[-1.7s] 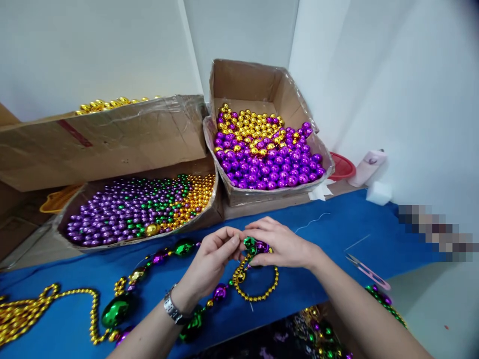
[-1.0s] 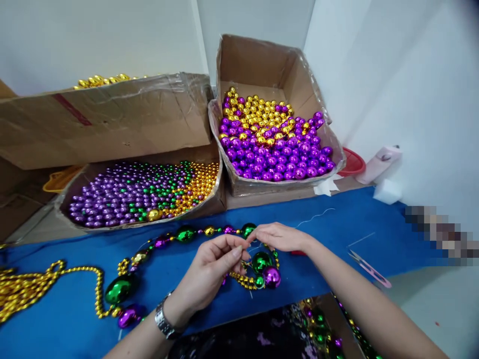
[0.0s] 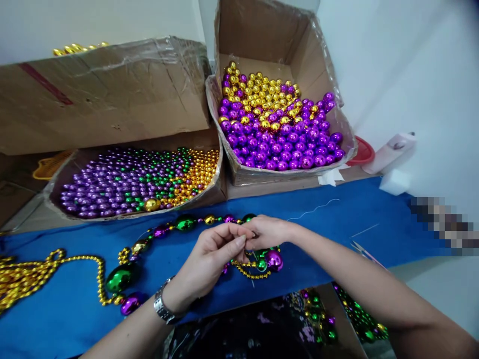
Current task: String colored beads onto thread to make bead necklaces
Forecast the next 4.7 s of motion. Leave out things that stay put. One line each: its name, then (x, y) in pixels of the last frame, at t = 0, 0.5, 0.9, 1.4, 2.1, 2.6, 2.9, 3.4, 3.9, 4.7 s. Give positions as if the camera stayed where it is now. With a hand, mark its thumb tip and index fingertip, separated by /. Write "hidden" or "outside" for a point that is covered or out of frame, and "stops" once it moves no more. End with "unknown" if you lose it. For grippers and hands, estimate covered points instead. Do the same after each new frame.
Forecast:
green, purple and gold bead necklace: (189, 249) (188, 254) (189, 251) (188, 251) (184, 254) (186, 254) (185, 257) (184, 258) (187, 265) (224, 231)
needle with white thread: hidden (268, 216) hidden hidden (261, 226) (270, 233) (263, 241) (267, 225) (271, 205) (288, 219)
left hand: (246, 239)/(251, 238) (264, 233)/(269, 227) (254, 222)/(259, 227) (258, 224)/(261, 226) (254, 225)/(254, 231) (240, 216)/(237, 223) (237, 224)/(231, 235) (259, 225)/(259, 232) (282, 245)/(276, 219) (260, 227)/(257, 212)
right hand: (251, 246)/(248, 246) (263, 204)/(257, 196) (262, 216)/(251, 209) (259, 238)/(253, 231) (275, 231)/(276, 239) (311, 220)/(310, 231) (295, 231)/(297, 243) (263, 235)/(263, 240) (276, 183)/(269, 197) (356, 241)/(355, 236)

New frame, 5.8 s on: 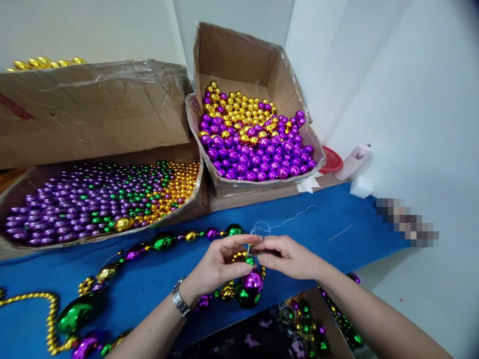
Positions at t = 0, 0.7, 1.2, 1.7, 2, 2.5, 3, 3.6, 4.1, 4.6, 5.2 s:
green, purple and gold bead necklace: (166, 277) (166, 280) (174, 267) (163, 282) (162, 283) (161, 284) (158, 287) (176, 317) (255, 248) hidden hidden
pink thread snips: (262, 253) (261, 255) (292, 245) (314, 239) stops
red lighter: hidden hidden (289, 248) (269, 248) (265, 244) (263, 247) (278, 245) (287, 250) (293, 253) stops
left hand: (253, 268)/(259, 240) (255, 269)/(260, 240) (237, 246)/(237, 218) (250, 265)/(253, 231) (252, 270)/(254, 233) (251, 268)/(253, 231) (252, 262)/(250, 224) unknown
right hand: (258, 260)/(250, 260) (259, 256)/(253, 257) (294, 242)/(292, 232) (273, 244)/(263, 251) (252, 246)/(262, 257) (252, 247)/(259, 256) (267, 248)/(272, 250) (244, 246)/(247, 214) (312, 209)/(255, 188) unknown

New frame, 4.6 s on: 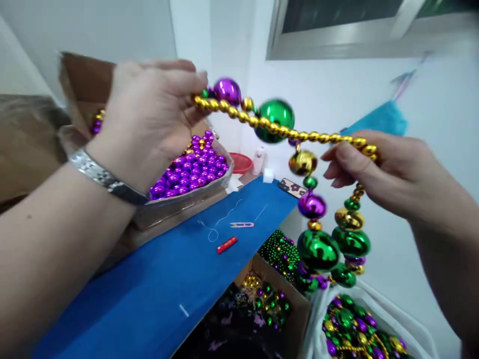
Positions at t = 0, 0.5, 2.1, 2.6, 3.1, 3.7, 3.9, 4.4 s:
green, purple and gold bead necklace: (311, 184) (386, 248) hidden hidden hidden hidden hidden hidden
needle with white thread: hidden hidden (242, 233) (178, 272) (186, 254) (193, 237) (186, 240) (190, 251)
left hand: (223, 91)/(214, 77) (300, 188)/(297, 177) (231, 238)/(239, 240) (139, 274)/(152, 282) (89, 343)/(100, 325) (23, 349)/(35, 351) (79, 325)/(89, 333) (104, 327)/(112, 321)
right hand: (341, 155)/(330, 165) outside/(457, 183) (288, 254)/(281, 252) (204, 261)/(201, 269) unknown

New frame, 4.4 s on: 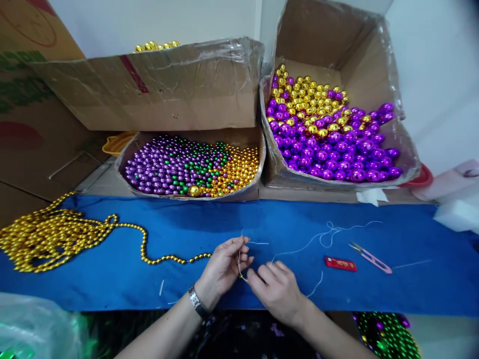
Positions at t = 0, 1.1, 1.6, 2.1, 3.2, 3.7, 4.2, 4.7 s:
long gold bead strand: (60, 239) outside outside outside (49, 237) (44, 238) (44, 239) (29, 244)
left hand: (245, 240)/(247, 239) (244, 249)/(241, 233) (236, 259)/(237, 255) (222, 252)/(227, 253) (250, 241)/(254, 247) (253, 249)/(254, 259) (252, 243)/(258, 250) (253, 240)/(255, 249)
right hand: (252, 277)/(250, 275) (251, 269)/(245, 257) unknown

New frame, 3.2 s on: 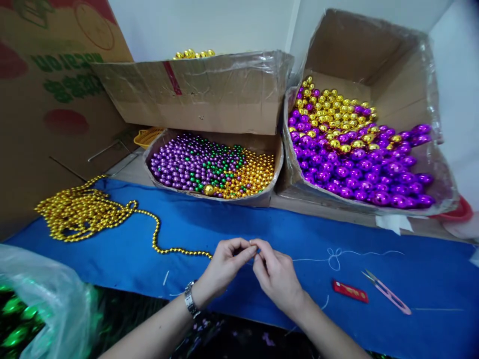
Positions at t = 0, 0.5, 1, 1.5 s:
long gold bead strand: (88, 214) (85, 215) (85, 216) (75, 220)
left hand: (258, 248)/(261, 254) (260, 257)/(260, 267) (260, 250)/(265, 259) (261, 247)/(262, 257)
right hand: (258, 257)/(249, 244) (264, 249)/(258, 250) (265, 255)/(257, 248) (284, 235)/(278, 239)

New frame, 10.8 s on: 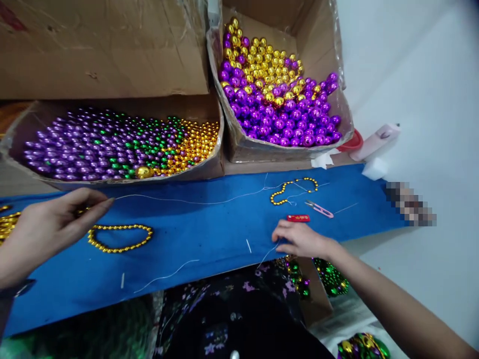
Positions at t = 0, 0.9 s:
white thread scrap: (166, 276) (186, 275)
right hand: (278, 243)/(275, 236) (201, 275)/(206, 272)

